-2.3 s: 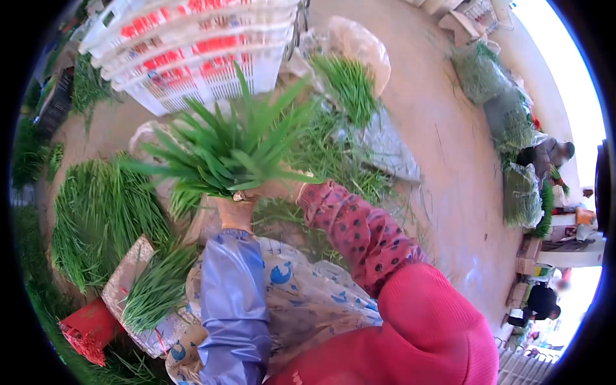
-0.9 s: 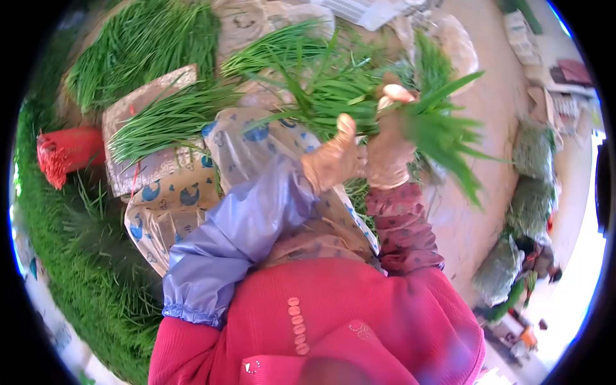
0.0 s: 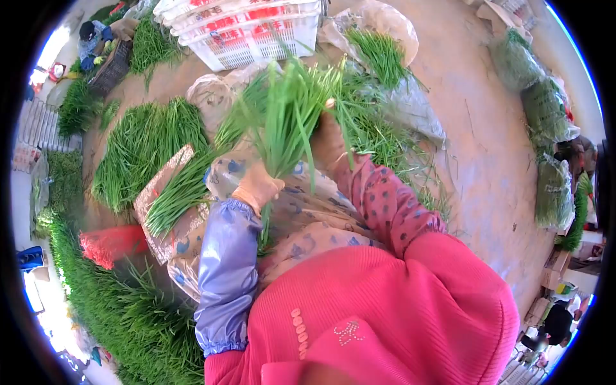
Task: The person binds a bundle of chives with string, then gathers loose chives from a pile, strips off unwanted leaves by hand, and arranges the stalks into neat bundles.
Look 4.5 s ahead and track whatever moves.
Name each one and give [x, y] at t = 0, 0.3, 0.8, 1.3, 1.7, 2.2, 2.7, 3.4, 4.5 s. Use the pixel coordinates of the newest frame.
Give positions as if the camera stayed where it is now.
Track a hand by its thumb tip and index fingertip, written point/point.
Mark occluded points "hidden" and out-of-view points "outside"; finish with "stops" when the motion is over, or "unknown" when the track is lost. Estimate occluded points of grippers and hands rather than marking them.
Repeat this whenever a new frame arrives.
bunch of green chives: [287, 117] [303, 140] [282, 169] [273, 149] [277, 172] [284, 176] [266, 170] [263, 176] [279, 190]
left hand: [282, 186]/[283, 167] [275, 200]/[272, 180] [239, 211]/[242, 189] [232, 177]/[259, 142] [222, 195]/[259, 167] [228, 190]/[263, 163] [228, 225]/[229, 206] [247, 230]/[249, 215] [246, 234]/[249, 209]
right hand: [326, 100]/[297, 100] [349, 94]/[339, 95] [403, 113]/[404, 116] [313, 159]/[311, 161] [376, 125]/[375, 132] [315, 156]/[316, 153] [342, 141]/[331, 116] [329, 120]/[322, 121] [356, 111]/[355, 109]

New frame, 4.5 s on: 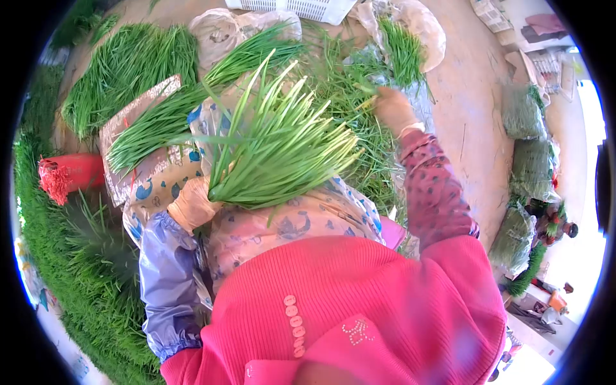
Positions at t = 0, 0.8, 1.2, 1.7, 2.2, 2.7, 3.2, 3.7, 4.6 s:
bunch of green chives: [274, 154] [239, 136] [233, 132] [230, 135] [225, 137] [232, 137] [232, 135] [233, 142] [227, 136]
left hand: [224, 195]/[234, 167] [209, 215]/[222, 193] [209, 210]/[224, 202] [211, 213]/[227, 201] [210, 210]/[221, 185] [212, 205]/[222, 181] [212, 205]/[221, 180] [216, 207]/[220, 189] [208, 202]/[221, 202]
right hand: [377, 98]/[375, 95] [342, 24]/[334, 27] [313, 103]/[312, 77] [354, 74]/[346, 69] [284, 127]/[282, 127] [443, 134]/[440, 141] [300, 78]/[304, 66] [244, 102]/[249, 100] [309, 91]/[305, 92]

